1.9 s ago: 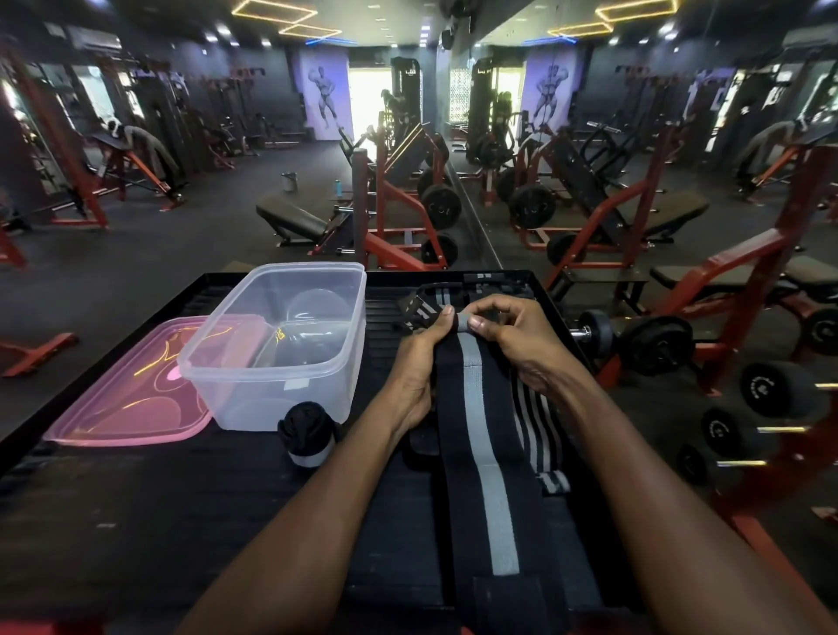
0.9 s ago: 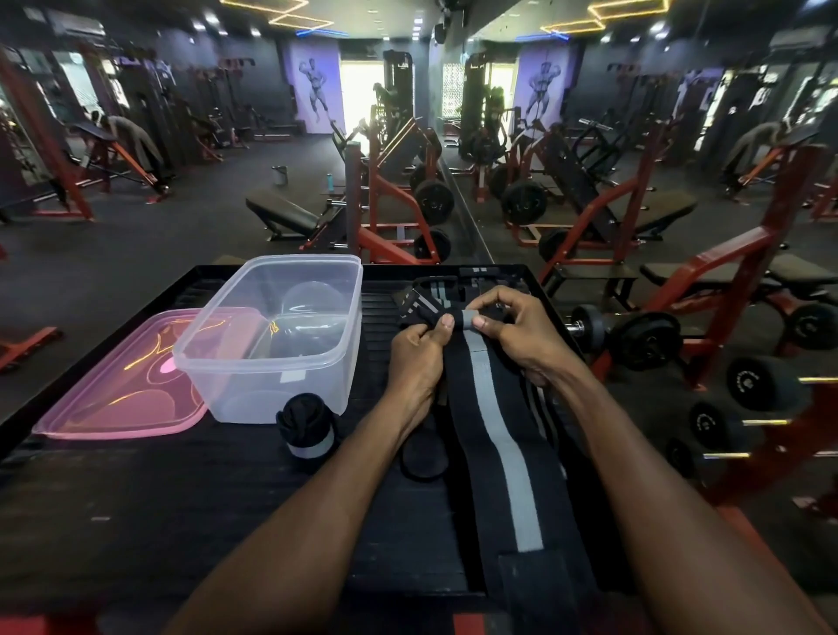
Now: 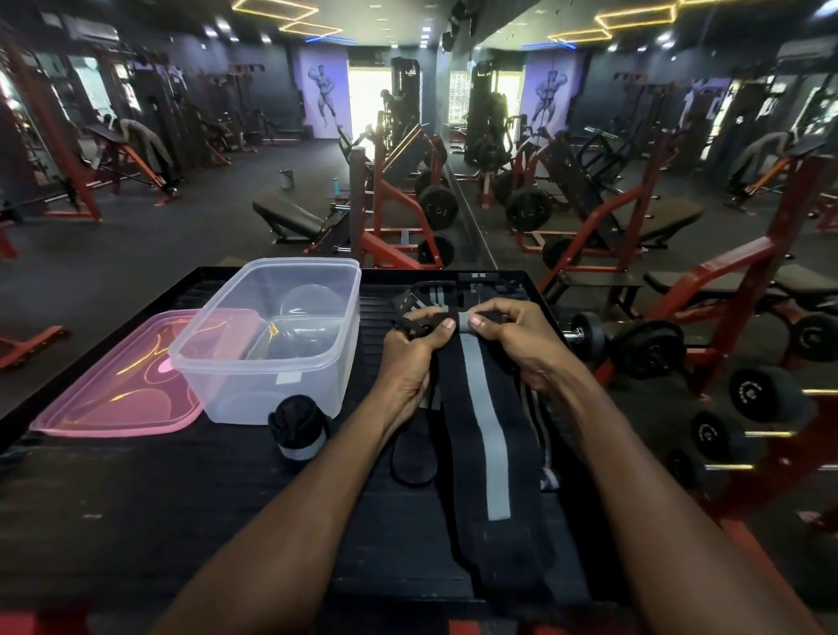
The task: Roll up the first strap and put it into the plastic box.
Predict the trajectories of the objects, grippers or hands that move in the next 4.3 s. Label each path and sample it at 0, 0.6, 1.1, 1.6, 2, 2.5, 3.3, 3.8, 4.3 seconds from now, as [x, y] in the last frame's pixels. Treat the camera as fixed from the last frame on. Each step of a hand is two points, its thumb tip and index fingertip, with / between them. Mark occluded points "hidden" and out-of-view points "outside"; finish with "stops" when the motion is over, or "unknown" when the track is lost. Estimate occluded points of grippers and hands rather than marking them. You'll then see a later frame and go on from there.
black wrist wrap with one grey stripe: [484, 412] [487, 398] [482, 389] [468, 384] [460, 376] [461, 369] [463, 366] [460, 340] [462, 334]

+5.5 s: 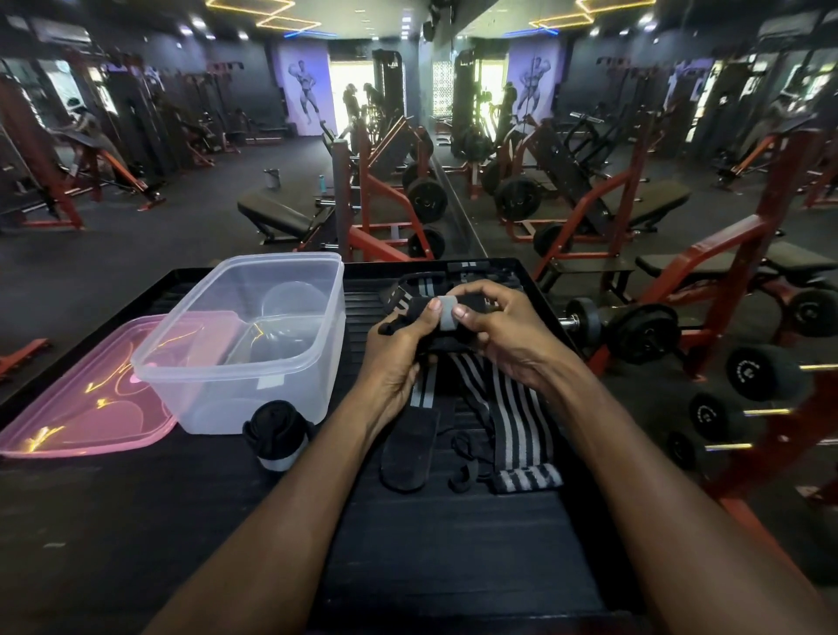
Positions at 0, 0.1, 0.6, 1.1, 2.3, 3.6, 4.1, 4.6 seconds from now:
black wrist wrap with one grey stripe: [448, 318] [447, 317] [448, 311] [447, 318] [436, 306] [263, 259] [221, 277] [235, 298]
left hand: [444, 311]/[443, 308] [442, 313]/[440, 308] [443, 315]/[438, 306] [440, 329]/[432, 304] [442, 299]/[429, 289] [225, 266]/[237, 272] [210, 301]/[194, 284] [222, 314]/[208, 286]
right hand: [455, 312]/[449, 301] [452, 317]/[446, 301] [454, 312]/[453, 295] [451, 309]/[451, 307] [447, 287]/[419, 303] [236, 260]/[256, 239] [201, 290]/[221, 275] [235, 315]/[244, 298]

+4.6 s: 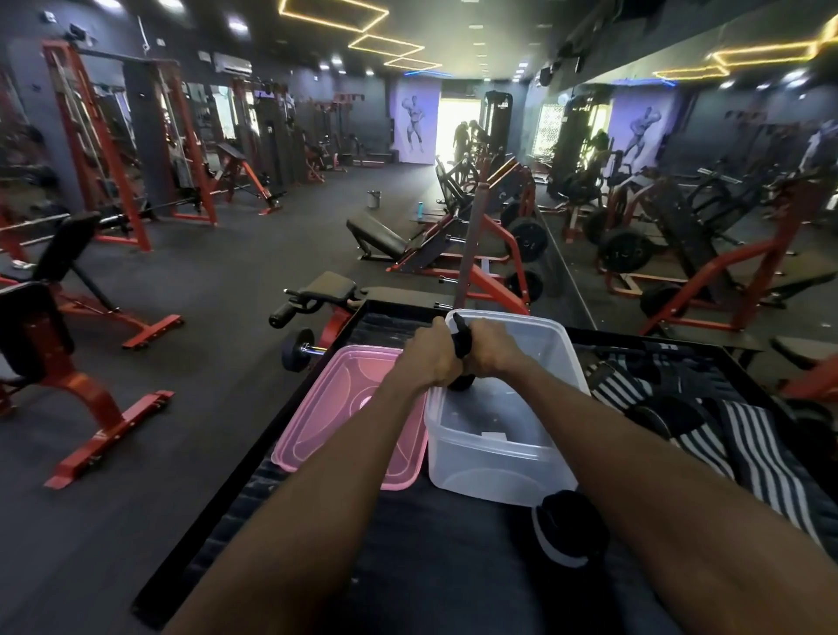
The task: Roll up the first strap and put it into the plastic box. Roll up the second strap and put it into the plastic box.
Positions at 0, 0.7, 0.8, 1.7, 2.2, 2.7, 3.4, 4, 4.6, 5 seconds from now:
black wrist wrap with one grey stripe: [460, 351] [464, 364] [463, 370] [462, 370] [462, 370] [465, 363] [472, 376] [466, 360] stops
rolled black wrist wrap with grey band: [568, 529] [568, 529] [568, 529] [557, 478] [507, 358] [495, 367] [502, 363] stops
black wrist wrap with four grey stripes: [766, 465] [766, 465] [766, 465] [766, 465] [766, 465] [766, 465] [766, 465] [828, 543] [803, 554] [833, 560]
left hand: [452, 366]/[436, 335] [468, 364]/[455, 334] [474, 366]/[462, 338] [482, 368]/[470, 346] [478, 359]/[465, 332] [460, 366]/[456, 338] [514, 338]/[508, 317] [705, 427]/[695, 423] [728, 484]/[664, 443] [737, 471]/[714, 459]
right hand: [457, 367]/[462, 350] [502, 391]/[515, 390] [517, 427]/[535, 425] [557, 465]/[557, 442] [503, 356]/[514, 329] [490, 352]/[497, 338] [530, 315]/[542, 325] [756, 444]/[766, 446] [769, 483]/[784, 480] [813, 491]/[824, 502]

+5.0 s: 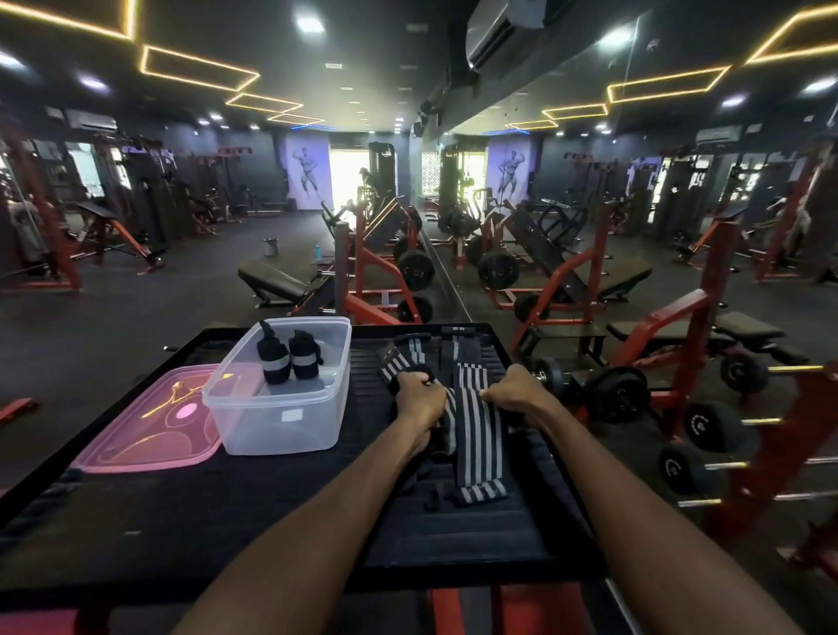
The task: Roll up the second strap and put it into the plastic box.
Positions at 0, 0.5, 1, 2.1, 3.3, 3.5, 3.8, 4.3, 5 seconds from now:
black wrist wrap with four grey stripes: [477, 429] [475, 400] [446, 389] [452, 454] [440, 488] stops
black wrist wrap with four grey stripes: [406, 367] [406, 367] [406, 367] [406, 367] [446, 389] [441, 369] [425, 317] [420, 293] [452, 331]
left hand: [442, 393]/[438, 391] [440, 398]/[430, 391] [433, 347]/[438, 367] [418, 441]/[408, 453] [450, 435]/[442, 435] [448, 418]/[435, 421] [430, 422]/[432, 420] [412, 335]/[407, 326] [447, 274]/[448, 269]
right hand: [484, 394]/[489, 400] [473, 364]/[467, 368] [461, 358]/[453, 335] [450, 376]/[451, 425] [453, 363]/[456, 366] [444, 336]/[442, 329] [445, 330]/[425, 295] [437, 291]/[421, 263] [480, 258]/[479, 243]

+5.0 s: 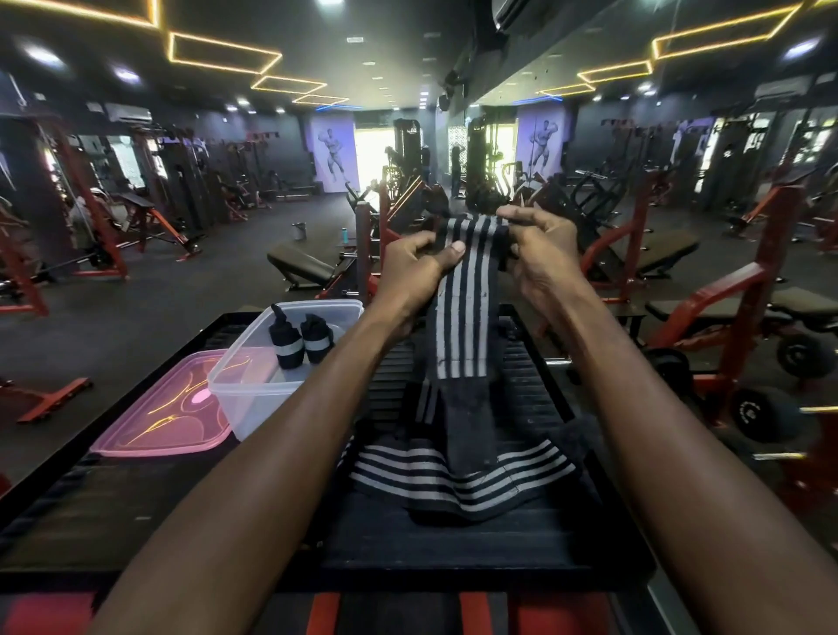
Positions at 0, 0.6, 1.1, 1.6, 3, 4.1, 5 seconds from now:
black wrist wrap with four grey stripes: [465, 314] [465, 403] [452, 403] stops
left hand: [457, 251]/[459, 245] [460, 369]/[455, 380] [437, 338]/[438, 335] [438, 339]/[438, 337] [437, 348]/[438, 340] stops
right hand: [496, 232]/[495, 214] [466, 339]/[468, 339] [452, 337]/[458, 343] [447, 344]/[448, 338] [451, 346]/[450, 339] [452, 345]/[451, 342] [449, 354]/[444, 342]

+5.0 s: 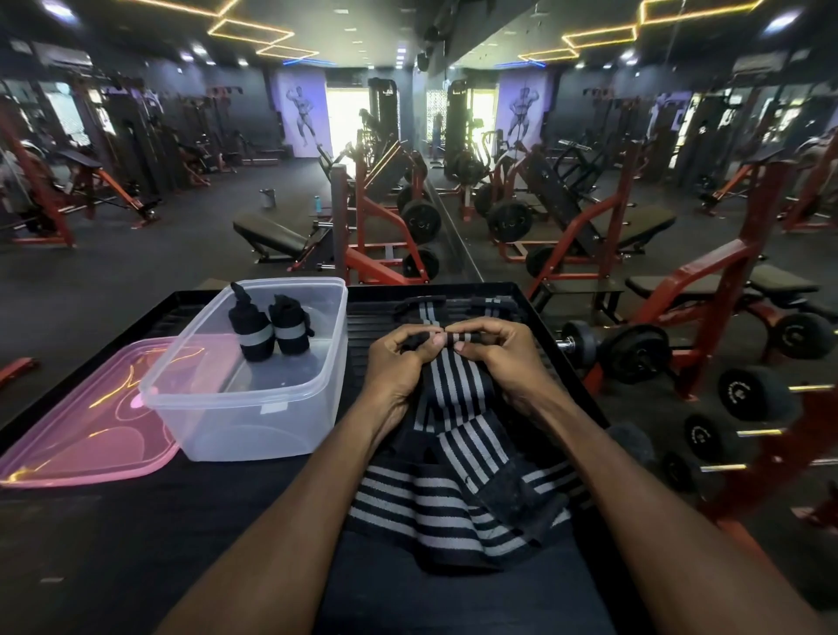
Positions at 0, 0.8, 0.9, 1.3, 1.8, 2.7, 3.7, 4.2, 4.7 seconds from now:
black wrist wrap with four grey stripes: [462, 408] [463, 408] [463, 408] [463, 407] [464, 407] [461, 406] [459, 398] stops
left hand: [446, 340]/[443, 332] [450, 336]/[443, 332] [447, 333]/[444, 336] [450, 342]/[446, 332] [447, 338]/[447, 327] [439, 337]/[436, 325] [443, 322]/[444, 337] stops
right hand: [456, 347]/[450, 332] [458, 345]/[451, 331] [457, 347]/[451, 332] [457, 342]/[449, 336] [460, 329]/[456, 317] [457, 331]/[449, 320] [462, 342]/[453, 317] [456, 332]/[453, 322] [456, 336]/[455, 322]

